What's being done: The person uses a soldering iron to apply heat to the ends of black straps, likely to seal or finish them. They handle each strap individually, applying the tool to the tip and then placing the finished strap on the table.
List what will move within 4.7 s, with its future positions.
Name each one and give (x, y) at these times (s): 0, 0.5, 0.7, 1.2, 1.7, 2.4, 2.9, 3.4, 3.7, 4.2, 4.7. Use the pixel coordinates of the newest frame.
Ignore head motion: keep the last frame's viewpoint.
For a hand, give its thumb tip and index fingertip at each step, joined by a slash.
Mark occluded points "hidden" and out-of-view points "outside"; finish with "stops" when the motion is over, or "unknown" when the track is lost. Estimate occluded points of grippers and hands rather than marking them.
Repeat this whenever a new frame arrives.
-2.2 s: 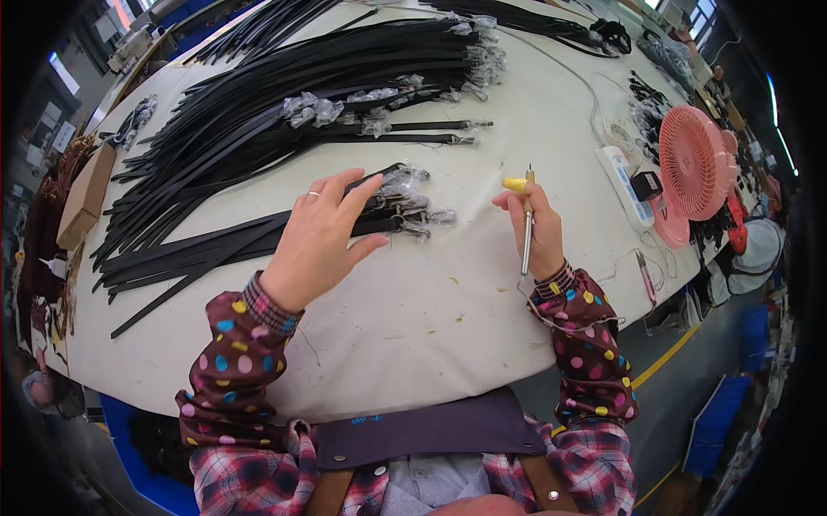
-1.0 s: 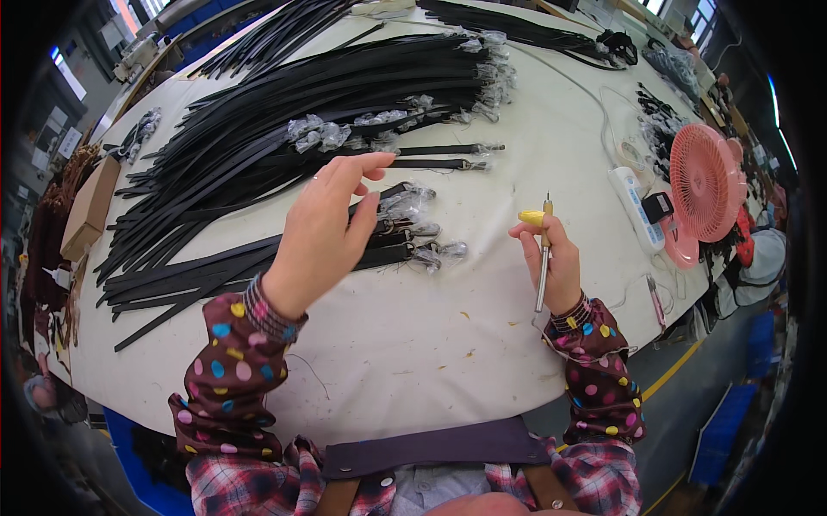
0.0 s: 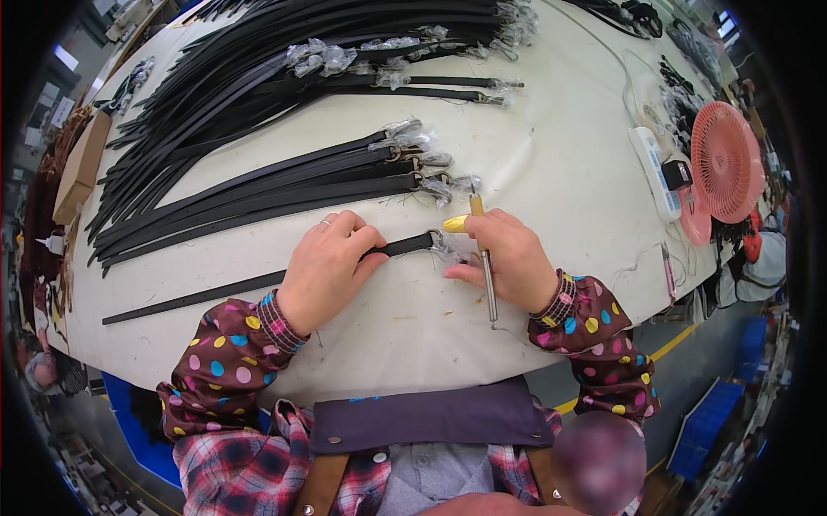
soldering iron: (486, 262) (491, 249) (501, 248) (513, 209) (498, 225) (493, 227) (492, 227) (491, 228) (490, 228) (504, 219) (493, 222)
black strap with metal clasp: (246, 285) (240, 286) (221, 291) (212, 294) stops
left hand: (379, 255)/(378, 242) (380, 259)/(379, 240) (419, 260)/(417, 227) (417, 243)/(408, 237) (416, 231)/(405, 232) stops
right hand: (452, 264)/(457, 227) (465, 240)/(461, 224) (472, 225)/(469, 208) (450, 226)/(453, 221) (433, 239)/(454, 230) (434, 241)/(452, 228) unknown

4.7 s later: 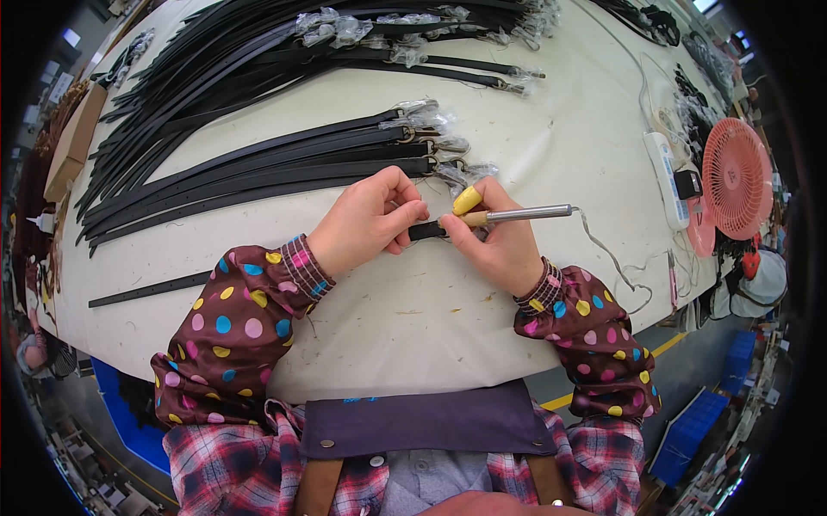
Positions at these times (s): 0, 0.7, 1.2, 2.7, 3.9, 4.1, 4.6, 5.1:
soldering iron: (509, 215) (505, 216) (513, 216) (506, 249) (522, 240) (514, 241) (506, 242) (504, 242)
left hand: (424, 205)/(412, 209) (424, 203)/(413, 208) (420, 219)/(404, 206) (417, 246)/(404, 245) (428, 243)/(418, 234) (422, 239)/(407, 233) (423, 231)/(404, 224) (419, 230)/(403, 225)
right hand: (442, 220)/(465, 213) (442, 222)/(463, 213) (449, 220)/(467, 212) (442, 256)/(460, 244) (454, 241)/(471, 232) (449, 244)/(466, 235) stops

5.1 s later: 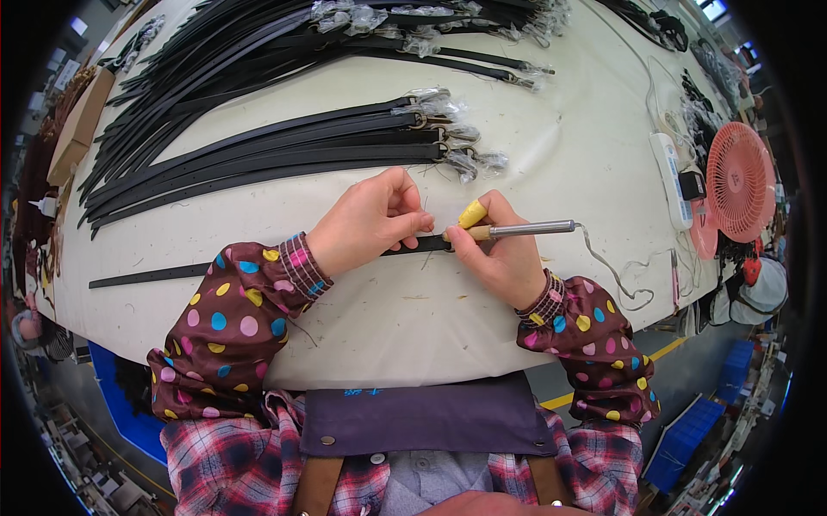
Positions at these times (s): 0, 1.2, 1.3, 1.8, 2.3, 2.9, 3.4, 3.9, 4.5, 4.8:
soldering iron: (510, 231) (502, 239) (499, 246) (499, 232) (544, 220) (515, 216) stops
black strap with metal clasp: hidden (257, 195) (260, 222) (213, 239) (212, 242) stops
left hand: (426, 217)/(410, 211) (389, 218)/(378, 201) (394, 239)/(383, 221) (422, 234)/(417, 210) (435, 227)/(428, 214) (431, 212)/(419, 211) unknown
right hand: (449, 232)/(469, 225) (470, 212)/(471, 194) (470, 218)/(467, 202) (476, 208)/(464, 193) (476, 216)/(476, 207) (450, 223)/(467, 212) (448, 224)/(467, 214) (451, 224)/(466, 214) (456, 217)/(470, 207) (452, 217)/(466, 208)

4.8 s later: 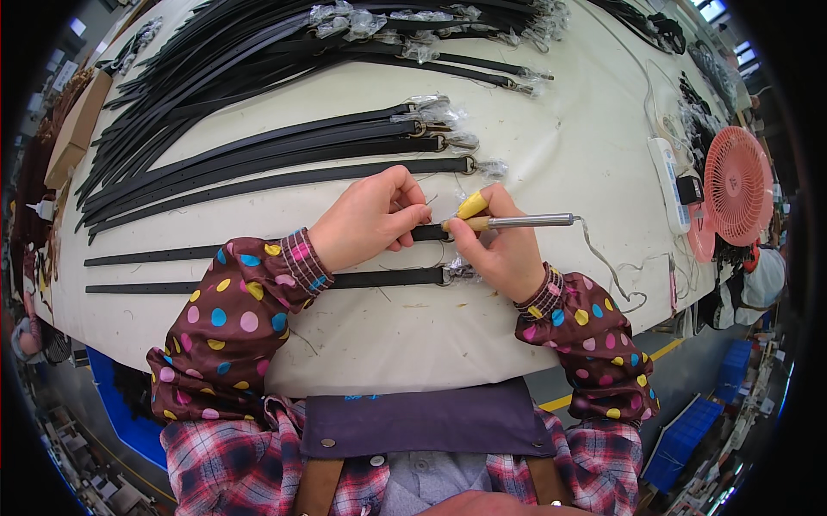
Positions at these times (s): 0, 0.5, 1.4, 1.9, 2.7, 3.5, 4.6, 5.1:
soldering iron: (510, 222) (507, 221) (495, 269) (505, 259) (521, 232) (511, 240) (526, 229) (512, 234)
black strap with metal clasp: (207, 252) (206, 252) (257, 247) (257, 252) (259, 257) (260, 256) (209, 263) (206, 265)
left hand: (427, 210)/(416, 208) (427, 209)/(417, 208) (412, 248)/(404, 235) (412, 245)/(405, 236) (419, 239)/(414, 229) (423, 242)/(416, 231) (434, 227)/(427, 218) (427, 214)/(417, 216)
right hand: (451, 224)/(466, 216) (450, 224)/(465, 216) (473, 243)/(465, 229) (485, 236)/(477, 225) (457, 236)/(465, 227) (452, 248)/(467, 235) (466, 231)/(479, 221) (457, 234)/(470, 226)

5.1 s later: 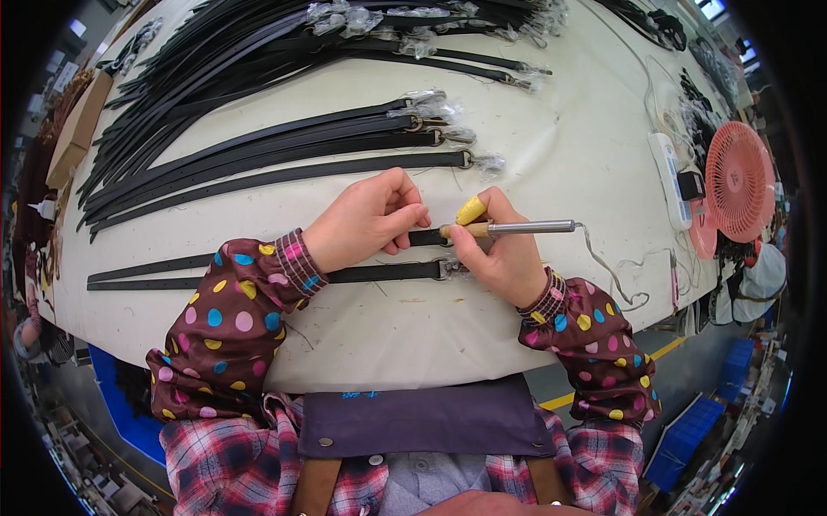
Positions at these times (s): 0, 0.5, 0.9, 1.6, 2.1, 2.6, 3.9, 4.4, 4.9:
soldering iron: (510, 228) (509, 228) (508, 230) (497, 251) (509, 244) (505, 243) (495, 261) (520, 249) (514, 190)
black strap with metal clasp: (204, 261) (204, 260) (204, 260) (207, 259) (183, 281) (194, 266) (190, 272) (352, 260) (352, 260)
left hand: (424, 209)/(414, 211) (423, 209)/(415, 210) (424, 208)/(414, 211) (400, 215)/(393, 195) (414, 240)/(415, 237) (422, 230)/(420, 233) (415, 232)/(421, 229) (488, 481)/(579, 459) (376, 179)/(381, 156)
right hand: (455, 229)/(468, 221) (448, 234)/(466, 223) (454, 228)/(467, 220) (466, 242)/(463, 224) (466, 232)/(471, 215) (466, 229)/(470, 215) (464, 247)/(464, 231) (485, 219)/(484, 216) (491, 176)/(496, 153)

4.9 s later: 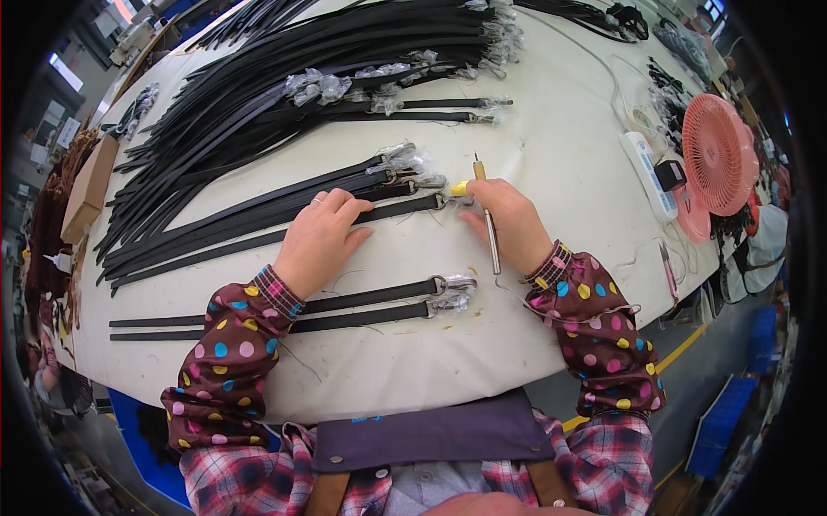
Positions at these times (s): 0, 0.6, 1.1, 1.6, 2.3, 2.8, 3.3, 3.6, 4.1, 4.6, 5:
soldering iron: (490, 222) (487, 247) (492, 243) (493, 238) (489, 247) (487, 246) (487, 247) (489, 245) (486, 242) stops
black strap with metal clasp: (265, 239) (246, 296) (228, 302) stops
left hand: (365, 231)/(366, 209) (364, 280)/(362, 262) (417, 262)/(410, 248) (408, 249)/(399, 248) (412, 246)/(401, 245) (411, 246)/(400, 245) (411, 247)/(400, 245) (410, 245)/(400, 246) (409, 242)/(397, 244) stops
right hand: (467, 213)/(468, 191) (462, 240)/(460, 227) (462, 232)/(457, 215) (435, 252)/(447, 240) (440, 258)/(451, 244) (436, 258)/(450, 245) (438, 255)/(452, 246) (436, 253)/(452, 244) stops

